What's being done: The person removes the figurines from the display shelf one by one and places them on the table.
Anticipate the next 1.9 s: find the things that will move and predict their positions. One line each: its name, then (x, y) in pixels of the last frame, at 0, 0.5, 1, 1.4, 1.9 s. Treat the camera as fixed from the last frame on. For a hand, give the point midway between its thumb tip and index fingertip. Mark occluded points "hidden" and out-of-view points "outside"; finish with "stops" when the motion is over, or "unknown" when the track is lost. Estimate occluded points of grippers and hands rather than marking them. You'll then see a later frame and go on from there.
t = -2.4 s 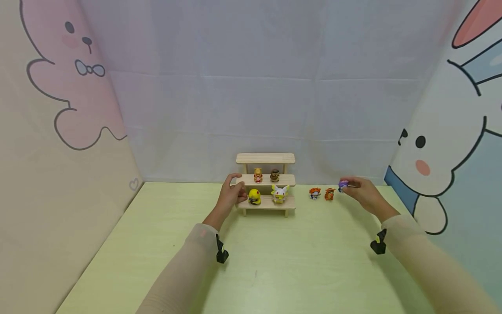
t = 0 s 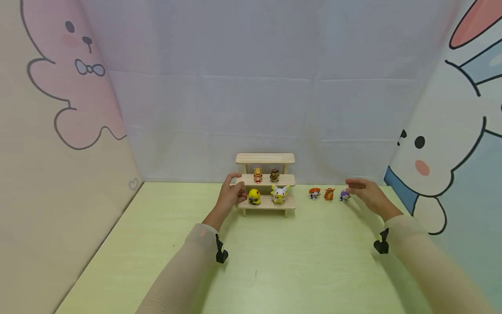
right hand: (345, 185) (342, 177) (328, 173) (315, 173) (302, 173)

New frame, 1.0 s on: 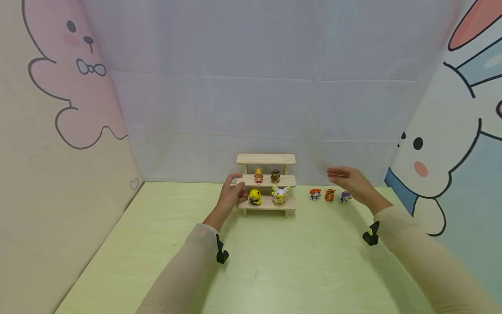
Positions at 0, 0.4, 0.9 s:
right hand: (328, 174) (315, 174) (302, 174)

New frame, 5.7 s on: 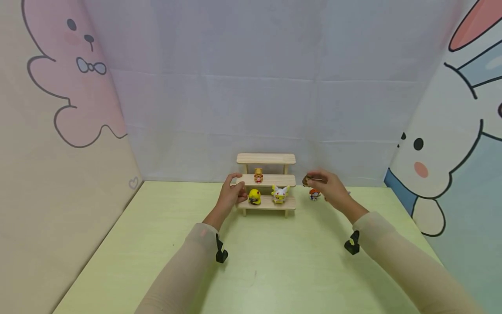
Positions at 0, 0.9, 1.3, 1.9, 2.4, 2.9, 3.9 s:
dark brown figurine: (306, 181) (312, 199) (314, 206) stops
right hand: (306, 177) (312, 197) (313, 203) (314, 206) (314, 205) (315, 200) (307, 183)

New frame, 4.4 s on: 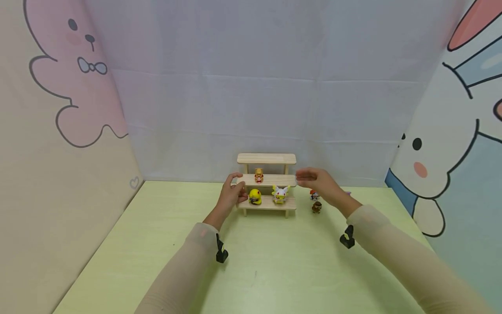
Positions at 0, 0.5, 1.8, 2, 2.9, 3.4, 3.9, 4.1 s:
right hand: (296, 178) (284, 174) (261, 171) (258, 170) (254, 172) (254, 171) (258, 168) (260, 167)

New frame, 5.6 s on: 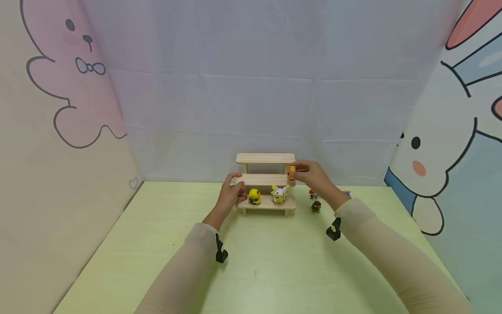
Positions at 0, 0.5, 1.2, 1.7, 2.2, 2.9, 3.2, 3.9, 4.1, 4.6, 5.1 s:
yellow-orange figurine: (292, 174) (300, 178) (312, 184) (320, 189) (327, 196) (330, 203) stops
right hand: (289, 170) (298, 173) (309, 181) (318, 187) (325, 192) (329, 200) (329, 202) (329, 204) (329, 204) (330, 201) (327, 196)

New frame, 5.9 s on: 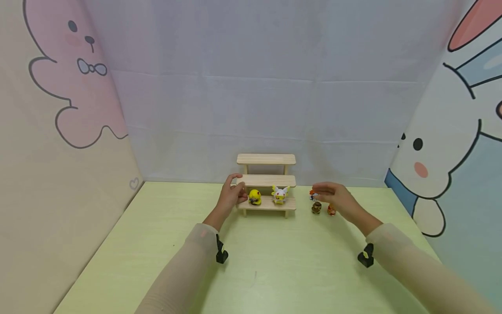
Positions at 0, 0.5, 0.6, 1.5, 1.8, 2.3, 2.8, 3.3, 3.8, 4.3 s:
white and yellow long-eared figurine: (280, 194) (280, 194) (280, 194) (280, 194) (280, 194) (279, 194) (280, 195) (279, 195) (282, 195) (291, 194)
right hand: (313, 191) (299, 192) (298, 193) (287, 192) (284, 191) (280, 191) (276, 195) (277, 197) (279, 196) (288, 194)

